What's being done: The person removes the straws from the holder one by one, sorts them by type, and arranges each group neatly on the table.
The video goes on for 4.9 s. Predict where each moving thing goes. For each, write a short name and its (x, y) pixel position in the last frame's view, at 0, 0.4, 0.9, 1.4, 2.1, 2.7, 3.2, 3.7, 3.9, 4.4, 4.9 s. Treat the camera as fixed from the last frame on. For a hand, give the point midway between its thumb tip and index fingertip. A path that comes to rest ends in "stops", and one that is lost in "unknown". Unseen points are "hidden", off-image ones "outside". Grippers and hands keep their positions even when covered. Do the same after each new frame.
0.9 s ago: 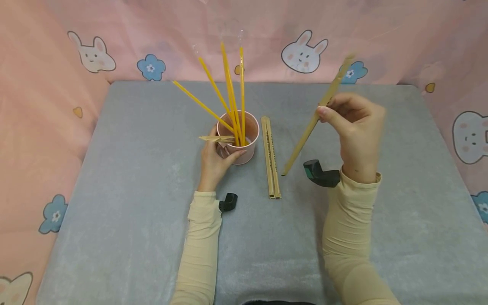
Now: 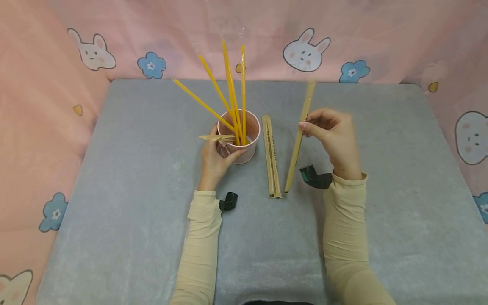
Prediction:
brown paper-wrapped straw: (300, 136) (293, 142) (289, 147) (286, 149) (281, 154) (281, 156) stops
right hand: (307, 124) (300, 127) (296, 130) (292, 133) (286, 137) stops

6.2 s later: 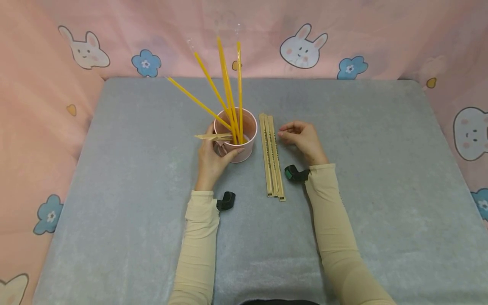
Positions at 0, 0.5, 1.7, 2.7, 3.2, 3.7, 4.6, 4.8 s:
brown paper-wrapped straw: (216, 138) (216, 138) (216, 138) (211, 140) (214, 136) (227, 133) (263, 122) (272, 119)
right hand: (286, 133) (281, 129) (231, 139) (222, 142) (226, 139) (234, 139) (266, 122) (275, 118)

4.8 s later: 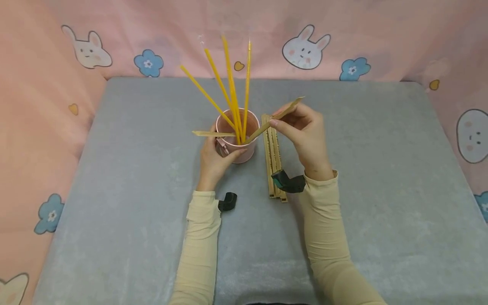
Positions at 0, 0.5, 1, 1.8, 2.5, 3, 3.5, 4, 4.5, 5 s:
brown paper-wrapped straw: (274, 119) (292, 114) (302, 112) (322, 111) (341, 118) (310, 142) (296, 150) (292, 153) (289, 157) (288, 159)
right hand: (279, 119) (301, 108) (319, 102) (344, 99) (362, 105) (318, 120) (303, 126) (297, 129) (293, 134) (290, 137)

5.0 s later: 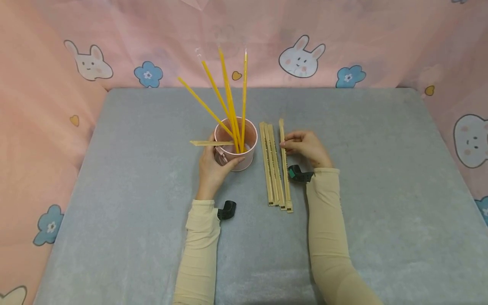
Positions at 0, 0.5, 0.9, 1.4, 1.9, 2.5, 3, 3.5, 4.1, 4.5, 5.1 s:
right hand: (287, 144) (286, 145) (286, 145) (287, 143) (285, 143) (284, 144) (284, 144) (286, 142) (286, 134) (283, 133) (262, 141)

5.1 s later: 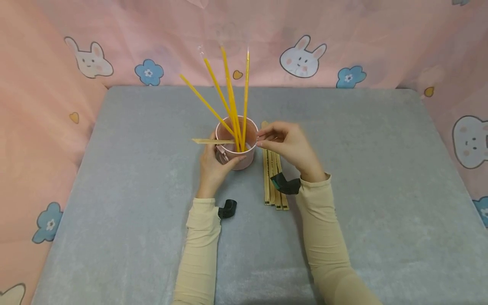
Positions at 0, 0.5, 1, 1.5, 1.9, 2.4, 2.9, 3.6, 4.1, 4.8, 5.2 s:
brown paper-wrapped straw: (213, 141) (213, 141) (214, 140) (217, 144) (220, 147) (237, 135) (268, 119) (287, 114) (306, 111) (317, 110) (301, 125)
right hand: (264, 140) (235, 141) (227, 141) (228, 144) (231, 148) (243, 144) (269, 126) (288, 117) (307, 111) (317, 114) (304, 125)

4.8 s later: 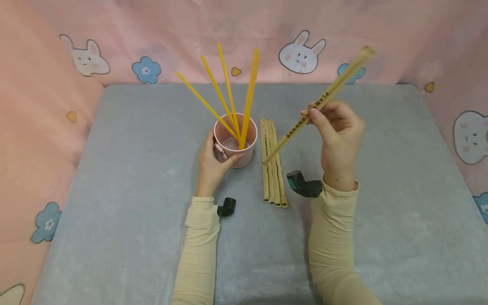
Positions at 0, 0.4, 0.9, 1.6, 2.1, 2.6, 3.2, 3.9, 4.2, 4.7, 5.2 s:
brown paper-wrapped straw: (316, 108) (299, 123) (288, 148) (286, 162) (285, 163) (287, 165) (284, 164) (286, 169) stops
right hand: (316, 111) (302, 122) (293, 141) (290, 150) (289, 151) (289, 152) (289, 153) (291, 152) (292, 150) (283, 125) (267, 107)

